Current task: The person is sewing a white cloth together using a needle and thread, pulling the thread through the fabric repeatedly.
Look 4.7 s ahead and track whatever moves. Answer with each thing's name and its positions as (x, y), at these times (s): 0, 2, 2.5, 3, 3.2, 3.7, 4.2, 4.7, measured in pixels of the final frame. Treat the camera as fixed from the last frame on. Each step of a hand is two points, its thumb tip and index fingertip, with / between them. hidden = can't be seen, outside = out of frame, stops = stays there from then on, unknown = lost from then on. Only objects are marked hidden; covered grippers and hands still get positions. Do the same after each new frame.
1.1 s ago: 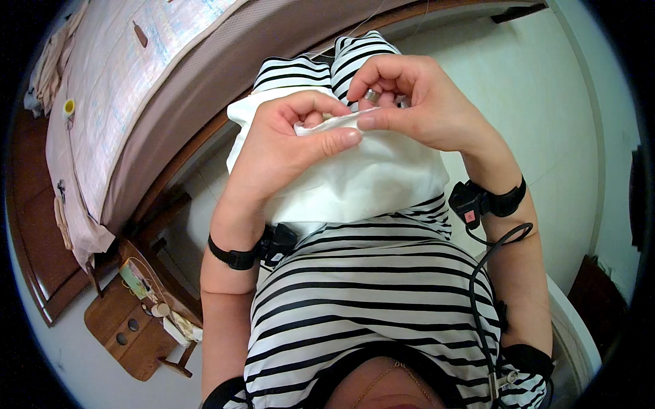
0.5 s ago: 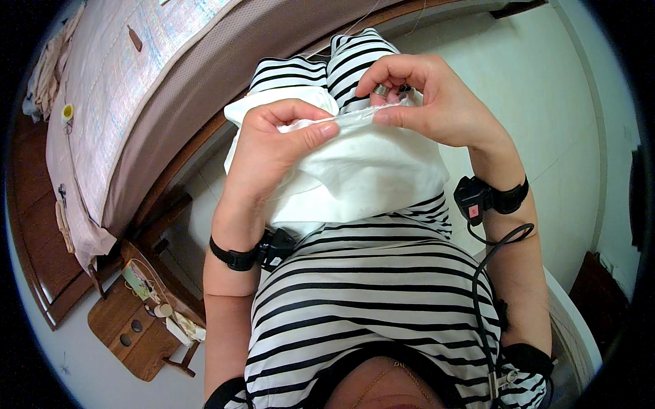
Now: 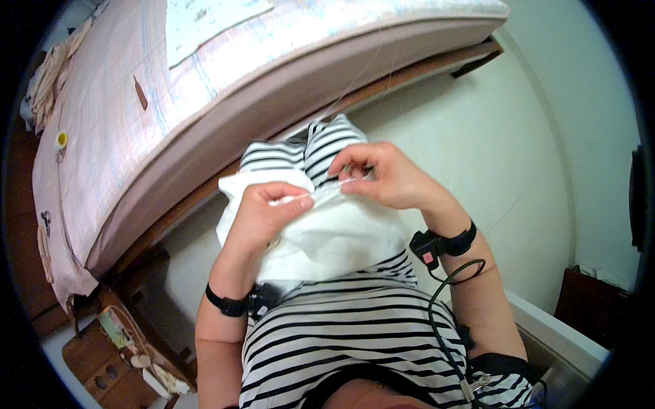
white cloth: (322, 233) (315, 231) (315, 232) (315, 235) (313, 236) stops
sewing needle with thread: hidden (327, 189) (327, 186) (333, 196) (338, 199) (338, 202) stops
left hand: (309, 204)/(308, 201) (303, 193)/(306, 185) (306, 195)/(307, 186) (310, 204)/(310, 200) (311, 204)/(310, 199) (312, 205)/(309, 197) (320, 216)/(315, 208) (311, 208)/(309, 205)
right hand: (344, 190)/(334, 175) (338, 193)/(332, 190) (339, 187)/(327, 178) (339, 202)/(334, 203) (344, 206)/(333, 203) (347, 207)/(332, 203) (335, 204)/(329, 205) (343, 209)/(326, 205)

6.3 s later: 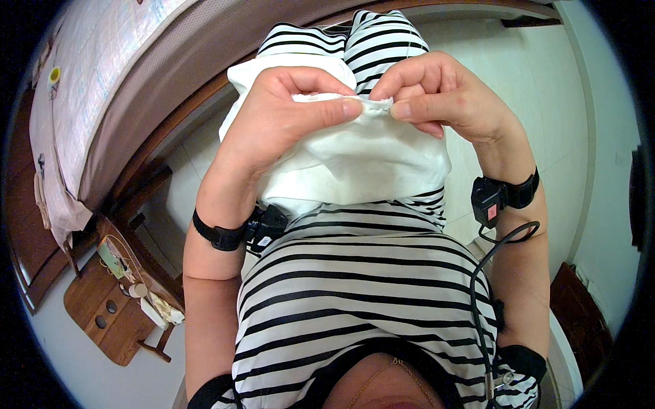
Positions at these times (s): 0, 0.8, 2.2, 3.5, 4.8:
white cloth: (343, 148) (342, 157) (337, 157) (335, 159) (325, 166)
sewing needle with thread: (384, 109) hidden hidden (373, 121) hidden
left hand: (359, 110)/(354, 105) (358, 123)/(351, 115) (351, 124)/(345, 118) (340, 130)/(337, 123) (291, 137)/(292, 129)
right hand: (394, 115)/(372, 107) (380, 112)/(366, 113) (369, 116)/(357, 118) (382, 124)/(369, 128) (412, 146)/(397, 145)

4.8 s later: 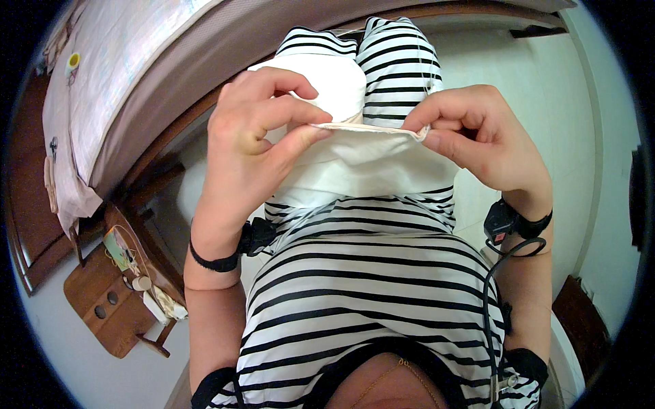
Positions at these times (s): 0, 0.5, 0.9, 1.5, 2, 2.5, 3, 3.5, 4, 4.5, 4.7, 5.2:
white cloth: (346, 151) (351, 153) (350, 154) (356, 158) (354, 163) stops
left hand: (315, 124)/(317, 116) (340, 131)/(338, 130) (347, 130)/(344, 135) (348, 140)/(345, 128) (344, 139)/(342, 134) (344, 139)/(343, 132) (347, 142)/(341, 135) (368, 140)/(363, 136) (367, 143)/(363, 137) stops
right hand: (426, 136)/(413, 134) (425, 142)/(407, 141) (425, 144)/(405, 143) (429, 146)/(411, 146) (419, 150)/(408, 147) (422, 150)/(405, 147) (418, 143)/(402, 141) (413, 150)/(391, 144) (411, 150)/(387, 145) (404, 146)/(386, 143) (410, 149)/(385, 142) (404, 141)/(388, 141)

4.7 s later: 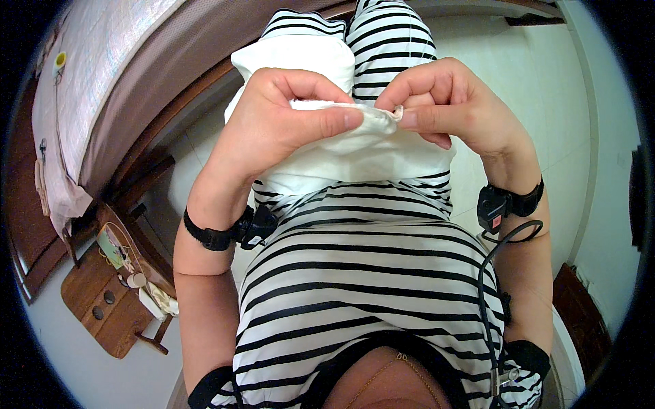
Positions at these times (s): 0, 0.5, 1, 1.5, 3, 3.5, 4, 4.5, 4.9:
right hand: (402, 125)/(376, 118) (396, 117)/(379, 117) (397, 125)/(372, 121) (395, 123)/(374, 122) (376, 118)/(363, 119) (388, 122)/(364, 121) (374, 120)/(359, 121) (391, 127)/(368, 124) (385, 119)/(370, 120)

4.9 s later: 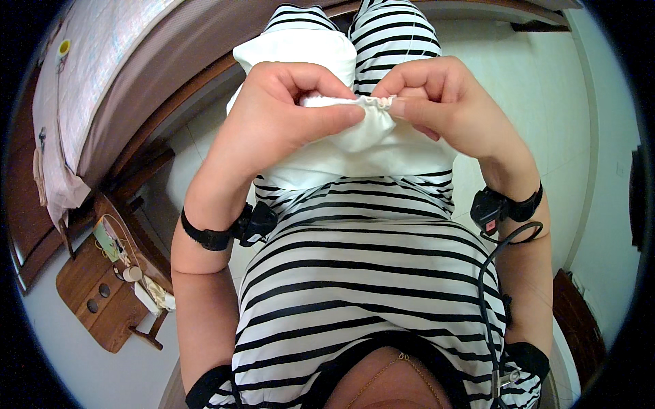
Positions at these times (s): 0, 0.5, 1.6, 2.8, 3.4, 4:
white cloth: (343, 141) (342, 142) (342, 142) (334, 148) (319, 146) (328, 134)
left hand: (355, 120)/(349, 112) (356, 120)/(351, 113) (354, 119)/(350, 113) (354, 121)/(360, 112) (355, 109)/(359, 102) (358, 97)/(361, 89)
right hand: (389, 110)/(374, 111) (396, 122)/(371, 117) (395, 117)/(370, 116) (384, 112)/(376, 113) (364, 109)/(369, 89) (366, 90)/(373, 84)

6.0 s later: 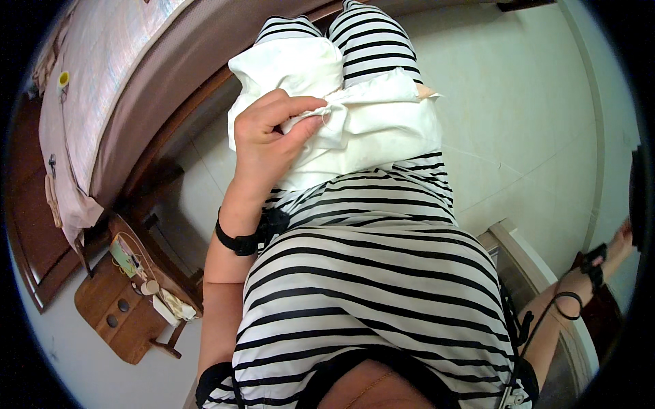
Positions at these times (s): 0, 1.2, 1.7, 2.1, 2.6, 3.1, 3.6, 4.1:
white cloth: (336, 123) (335, 117) (335, 118) (336, 120) (338, 117) (338, 113) (330, 111) (326, 111)
sewing needle with thread: hidden (449, 145) (442, 151) hidden hidden hidden hidden (348, 140)
left hand: (317, 122)/(319, 104) (319, 119)/(320, 103) (317, 121)/(320, 104) (316, 126)/(322, 108) (304, 108)/(302, 100) (295, 98)/(300, 95) stops

